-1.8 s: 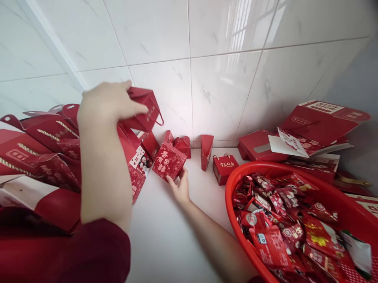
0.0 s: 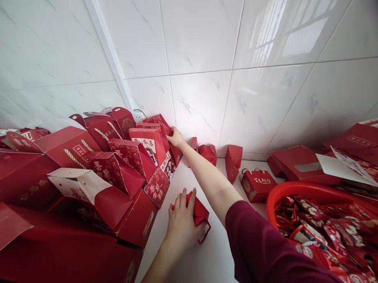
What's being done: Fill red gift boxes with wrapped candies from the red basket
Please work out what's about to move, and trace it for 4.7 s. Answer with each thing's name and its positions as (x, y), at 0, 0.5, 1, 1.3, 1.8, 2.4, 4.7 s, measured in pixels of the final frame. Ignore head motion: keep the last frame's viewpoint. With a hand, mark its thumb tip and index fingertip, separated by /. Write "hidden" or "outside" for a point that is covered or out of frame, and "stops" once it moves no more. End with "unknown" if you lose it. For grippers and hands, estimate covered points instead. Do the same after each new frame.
red floral gift box with gold characters: (158, 124) (153, 128) (153, 128) (153, 128) (151, 129) (190, 159) (193, 180)

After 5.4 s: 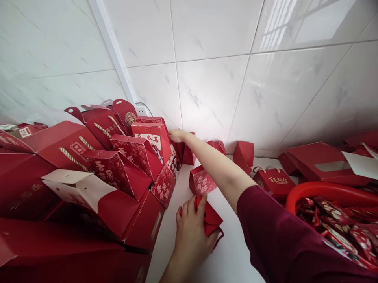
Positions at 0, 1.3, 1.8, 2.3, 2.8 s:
red floral gift box with gold characters: (202, 181) (202, 181) (204, 180) (192, 124) (164, 119)
right hand: (169, 138)/(166, 138) (216, 158)/(214, 149) (213, 195)/(208, 179) (193, 140)/(198, 132) (175, 134)/(181, 129)

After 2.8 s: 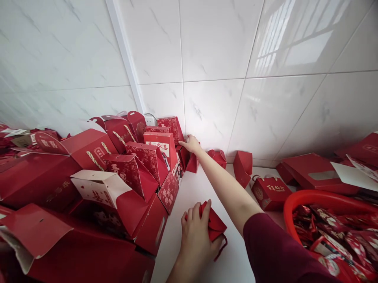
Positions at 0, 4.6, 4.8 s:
right hand: (180, 142)/(185, 137) (246, 276)/(237, 268) outside

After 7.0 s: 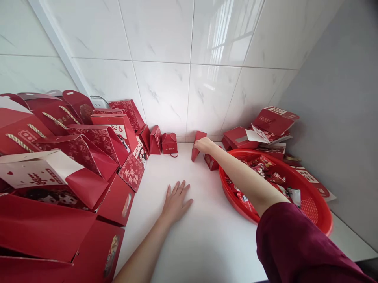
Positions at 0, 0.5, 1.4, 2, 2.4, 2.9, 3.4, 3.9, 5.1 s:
red gift box with slot window and white lining: (198, 145) (180, 185) (187, 204) (189, 198) (188, 198) (189, 192) (186, 191) (186, 191) (185, 197)
red and orange candy packet: hidden hidden hidden hidden hidden (268, 194) (258, 190) (197, 218) (201, 180)
left hand: (191, 200)/(190, 185) (188, 188)/(161, 169) (177, 208)/(179, 207) (182, 193)/(185, 195) (181, 190)/(182, 191) (182, 188)/(185, 182) (186, 210)/(194, 205) (196, 215)/(197, 223) (178, 181)/(183, 183)
right hand: (200, 147)/(197, 149) (189, 168)/(194, 172) (200, 189)/(207, 196) (199, 178)/(195, 177) (190, 179)/(189, 184) (257, 192)/(257, 192) (269, 199)/(266, 195) (209, 214)/(205, 214) (205, 180)/(201, 177)

